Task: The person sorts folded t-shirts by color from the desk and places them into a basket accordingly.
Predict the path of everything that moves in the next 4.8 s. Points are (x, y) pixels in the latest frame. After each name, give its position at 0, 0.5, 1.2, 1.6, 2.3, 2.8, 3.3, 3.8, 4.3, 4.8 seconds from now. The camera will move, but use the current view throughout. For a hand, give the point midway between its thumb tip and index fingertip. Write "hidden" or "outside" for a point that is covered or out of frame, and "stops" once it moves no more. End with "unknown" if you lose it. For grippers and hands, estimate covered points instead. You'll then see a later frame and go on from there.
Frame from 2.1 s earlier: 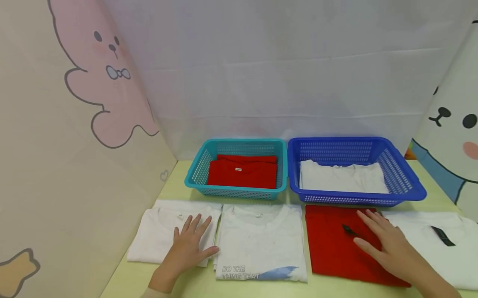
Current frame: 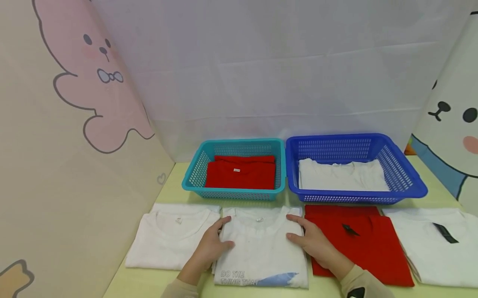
white t-shirt with blue print and lettering: (261, 246) (262, 245) (269, 235) (287, 221) (332, 183) (347, 163) (345, 157) (343, 161) (340, 164) (337, 171)
left hand: (231, 230) (229, 225) (229, 216) (244, 202) (288, 164) (306, 147) (308, 145) (310, 150) (310, 150) (309, 154)
right hand: (284, 225) (286, 224) (298, 213) (320, 199) (362, 160) (375, 141) (370, 138) (367, 145) (365, 146) (372, 148)

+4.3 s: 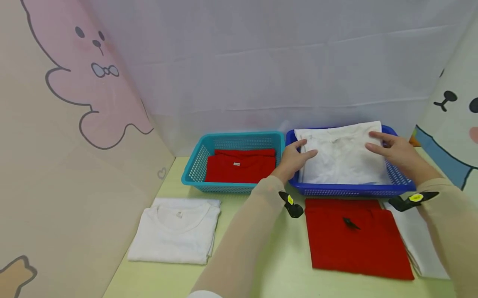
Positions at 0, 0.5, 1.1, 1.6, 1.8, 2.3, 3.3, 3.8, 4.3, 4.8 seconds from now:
red t-shirt with black tag: (356, 238) (356, 238) (356, 238) (353, 240) (352, 240) (330, 238) (304, 238) (291, 238) (291, 236) (296, 233)
left hand: (311, 144) (309, 148) (306, 206) (335, 239) (335, 240) (314, 238) unknown
right hand: (368, 139) (375, 141) (392, 185) (355, 228) (349, 234) (328, 233) unknown

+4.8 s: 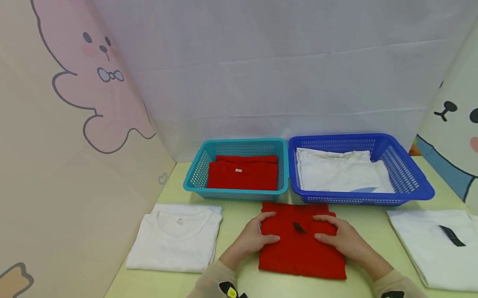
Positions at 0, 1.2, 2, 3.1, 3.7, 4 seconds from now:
red t-shirt with black tag: (301, 240) (300, 237) (272, 194) (247, 161) (245, 165) (245, 168)
left hand: (277, 225) (271, 218) (245, 180) (227, 151) (227, 156) (225, 157)
right hand: (312, 226) (318, 221) (290, 181) (261, 149) (257, 157) (261, 155)

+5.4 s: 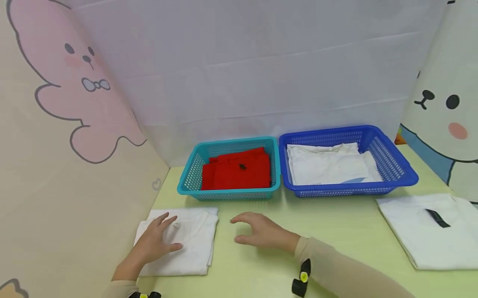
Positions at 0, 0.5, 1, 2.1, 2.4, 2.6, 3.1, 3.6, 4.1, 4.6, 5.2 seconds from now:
plain white t-shirt with small light label: (178, 242) (178, 241) (181, 241) (235, 240) (255, 241) (267, 243) (288, 244) stops
right hand: (232, 231) (193, 252) (196, 255) (261, 250) (284, 252) (297, 253) (317, 254) (319, 245) (323, 230) (316, 223) (312, 220)

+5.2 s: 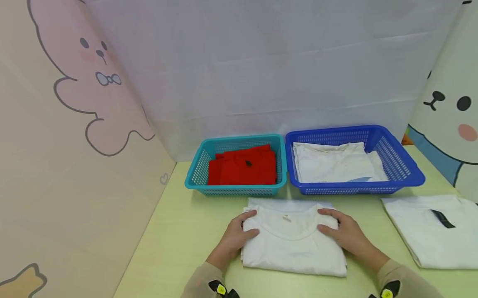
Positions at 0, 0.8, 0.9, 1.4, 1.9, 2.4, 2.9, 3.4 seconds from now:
plain white t-shirt with small light label: (292, 238) (294, 237) (296, 235) (308, 206) (327, 168) (343, 147) (344, 151) (340, 155)
left hand: (257, 221) (255, 218) (255, 216) (263, 190) (285, 155) (305, 136) (308, 142) (306, 146)
right hand: (317, 217) (321, 214) (324, 211) (341, 184) (359, 150) (370, 127) (368, 131) (363, 138)

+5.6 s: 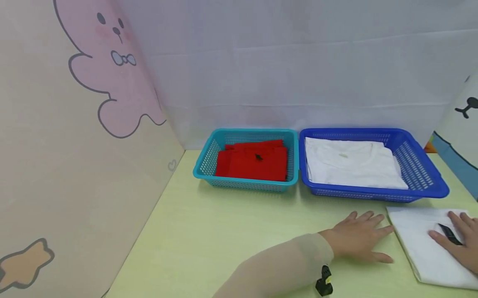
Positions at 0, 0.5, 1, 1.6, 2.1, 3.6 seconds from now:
white t-shirt with black tag: (445, 246) (413, 244) (382, 240) (346, 236) (319, 234) (306, 234)
left hand: (395, 244) (381, 237) (355, 234) (320, 231) unknown
right hand: (443, 220) (405, 219) (373, 217) (338, 215) (312, 212) (330, 214)

